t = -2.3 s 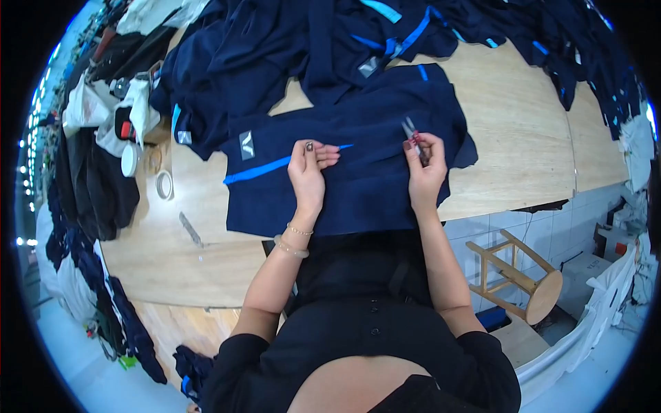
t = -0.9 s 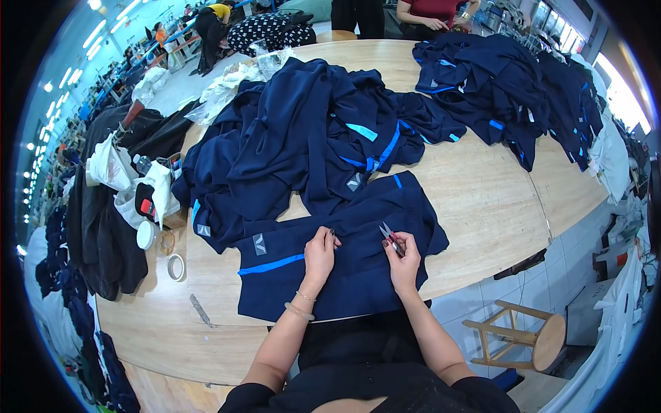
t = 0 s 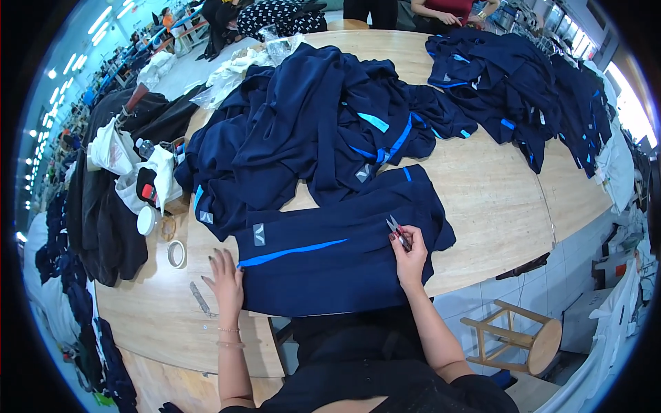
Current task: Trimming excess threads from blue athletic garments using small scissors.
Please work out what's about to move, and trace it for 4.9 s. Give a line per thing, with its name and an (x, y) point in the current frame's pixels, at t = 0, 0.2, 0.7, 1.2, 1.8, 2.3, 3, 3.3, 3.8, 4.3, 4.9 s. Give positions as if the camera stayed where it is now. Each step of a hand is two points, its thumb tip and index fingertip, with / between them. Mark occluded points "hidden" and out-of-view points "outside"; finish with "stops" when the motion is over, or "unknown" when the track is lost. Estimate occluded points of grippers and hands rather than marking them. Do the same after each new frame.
red-handled thread snips: (399, 233) (403, 228) (416, 222) (419, 213) (422, 213) (420, 210) (429, 198) (406, 213) (413, 207) (518, 184) (475, 239)
navy shorts with blue stripes: (346, 250) (349, 246) (357, 247) (350, 248) (348, 250) (348, 248) (358, 245) (368, 239) (370, 247) (405, 229) (397, 228)
left hand: (241, 269)/(226, 250) (301, 277)/(291, 250) (261, 262)/(254, 243) (265, 258)/(264, 243) (282, 267)/(279, 252) (205, 263)/(205, 261) (270, 242)/(270, 222) (321, 219)/(321, 188) (344, 230)/(344, 209) (326, 221)/(321, 213) (308, 253)/(316, 253)
right hand: (392, 235)/(400, 230) (397, 230)/(404, 225) (410, 227)/(414, 222) (414, 217)/(419, 213) (417, 220)/(422, 214) (417, 214)/(420, 208) (426, 205)/(419, 201) (377, 208)/(371, 208) (379, 199)/(381, 192) (492, 170)/(496, 179) (466, 247)/(458, 237)

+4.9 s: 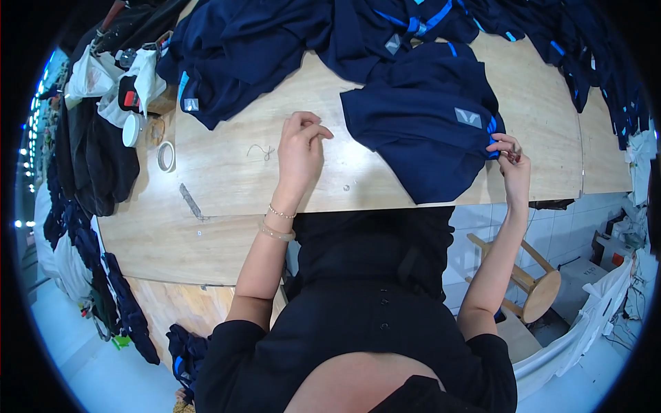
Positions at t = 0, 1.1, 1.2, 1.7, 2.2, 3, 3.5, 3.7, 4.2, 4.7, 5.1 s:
red-handled thread snips: (513, 154) (470, 170) (472, 169) (457, 145) (449, 145) (422, 153) (433, 143) (464, 140) (454, 135) (448, 132) (440, 129)
navy shorts with blue stripes: (426, 119) (430, 115) (432, 115) (439, 111) (440, 113) (453, 109) (449, 93) (445, 102) stops
left hand: (316, 137)/(326, 137) (346, 120)/(361, 116) (349, 120)/(365, 116) (368, 123)/(381, 124) (366, 128)/(380, 129) (372, 131)/(383, 128) (374, 115)/(384, 115) (375, 123)/(383, 125) (372, 115)/(387, 116) stops
right hand: (502, 160)/(495, 146) (443, 158)/(447, 150) (444, 159)/(449, 148) (449, 151)/(466, 132) (438, 152)/(456, 131) (420, 142)/(416, 123) (418, 128)/(425, 110) (436, 117)/(440, 110) (437, 141)/(464, 132) (433, 141)/(459, 127) (428, 136)/(452, 124)

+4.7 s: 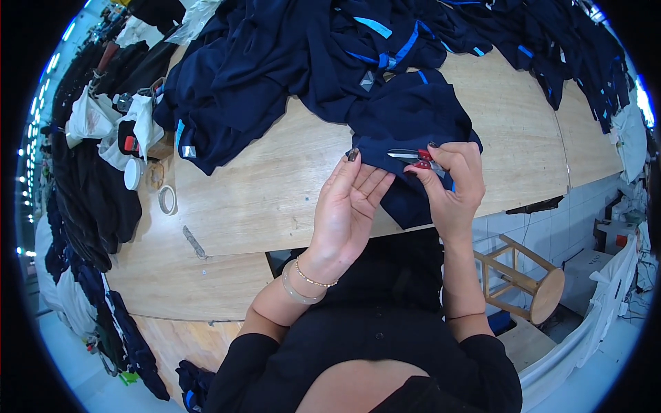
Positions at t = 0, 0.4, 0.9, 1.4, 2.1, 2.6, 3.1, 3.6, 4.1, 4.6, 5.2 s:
red-handled thread snips: (420, 159) (412, 158) (406, 175) (457, 114) (434, 154) (417, 153) (419, 158) (413, 159) (423, 158) (427, 155) (413, 158)
navy shorts with blue stripes: (415, 134) (414, 133) (411, 137) (411, 148) (413, 141) (411, 139) stops
left hand: (351, 155)/(366, 150) (353, 157)/(368, 151) (354, 162)/(341, 137) (371, 162)/(377, 159) (362, 162)/(362, 133) (363, 160)/(363, 134) (360, 159)/(361, 133) (361, 160)/(361, 135) (363, 158)/(359, 128) (374, 174)/(364, 123) (375, 179)/(364, 127)
right hand: (408, 169)/(429, 153) (402, 165)/(423, 152) (400, 174)/(404, 164) (438, 118)/(431, 119) (427, 161)/(431, 142) (407, 161)/(412, 141) (409, 166)/(415, 147) (405, 167)/(410, 146) (414, 167)/(418, 147) (427, 168)/(419, 141) (418, 170)/(405, 152)

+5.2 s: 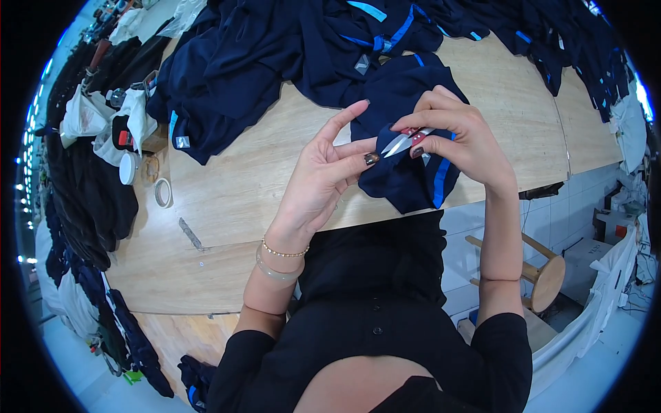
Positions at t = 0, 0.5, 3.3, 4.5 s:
red-handled thread snips: (410, 137) (430, 191) hidden (499, 203)
navy shorts with blue stripes: (405, 119) (403, 129) (400, 93) (381, 143)
left hand: (371, 159)/(360, 108) (319, 136)/(318, 106) unknown
right hand: (416, 149)/(402, 132) (420, 199)/(440, 185) unknown

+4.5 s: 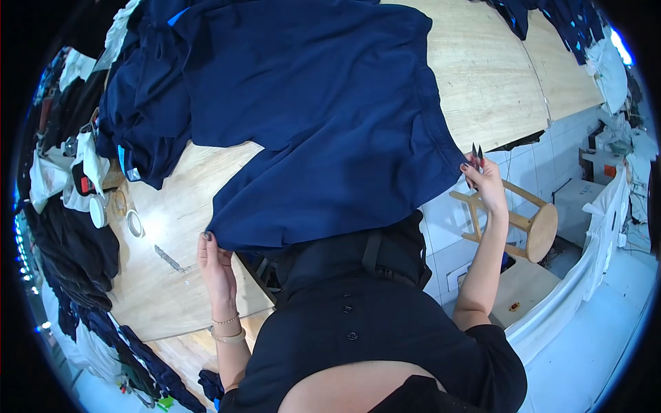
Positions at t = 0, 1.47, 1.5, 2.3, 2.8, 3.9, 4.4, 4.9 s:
red-handled thread snips: (476, 165) (464, 84) (464, 84) (432, 95) (433, 92) (394, 102) (343, 111) (502, 89)
navy shorts with blue stripes: (330, 124) (306, 104) (306, 106) (305, 112) (302, 107) (285, 112) (286, 102) (330, 85)
left hand: (207, 235)/(215, 229) (166, 179)/(170, 176) (167, 178)/(171, 175) (341, 135)/(338, 114) (304, 126)/(307, 123) (207, 183)/(198, 168) (283, 152)/(271, 135) (251, 142)/(242, 140)
right hand: (460, 168)/(460, 163) (445, 84)/(441, 78) (447, 84)/(442, 79) (423, 94)/(426, 95) (425, 95)/(429, 98) (380, 103)/(368, 97) (303, 121)/(306, 114) (476, 77)/(476, 78)

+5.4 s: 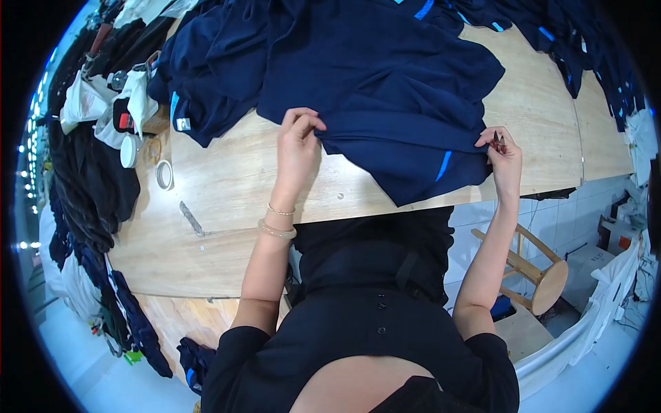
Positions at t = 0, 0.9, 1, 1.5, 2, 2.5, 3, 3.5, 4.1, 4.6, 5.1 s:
red-handled thread snips: (499, 144) (507, 155) (517, 147) (440, 151) (410, 169) (416, 171) (418, 168) (416, 176) stops
navy shorts with blue stripes: (387, 103) (381, 96) (380, 91) (379, 84) (384, 82) stops
left hand: (310, 129)/(319, 123) (319, 120)/(328, 121) (322, 123)/(330, 119) (343, 119)/(352, 114) (362, 125)/(372, 117) (366, 135)/(372, 123) (365, 136)/(373, 123) (367, 138)/(371, 126) (365, 139)/(372, 127) stops
right hand: (490, 151)/(482, 142) (495, 157)/(489, 146) (504, 147)/(499, 136) (437, 155)/(430, 151) (398, 168)/(399, 172) (403, 168)/(403, 169) (406, 168)/(403, 160) (405, 173)/(405, 174) stops

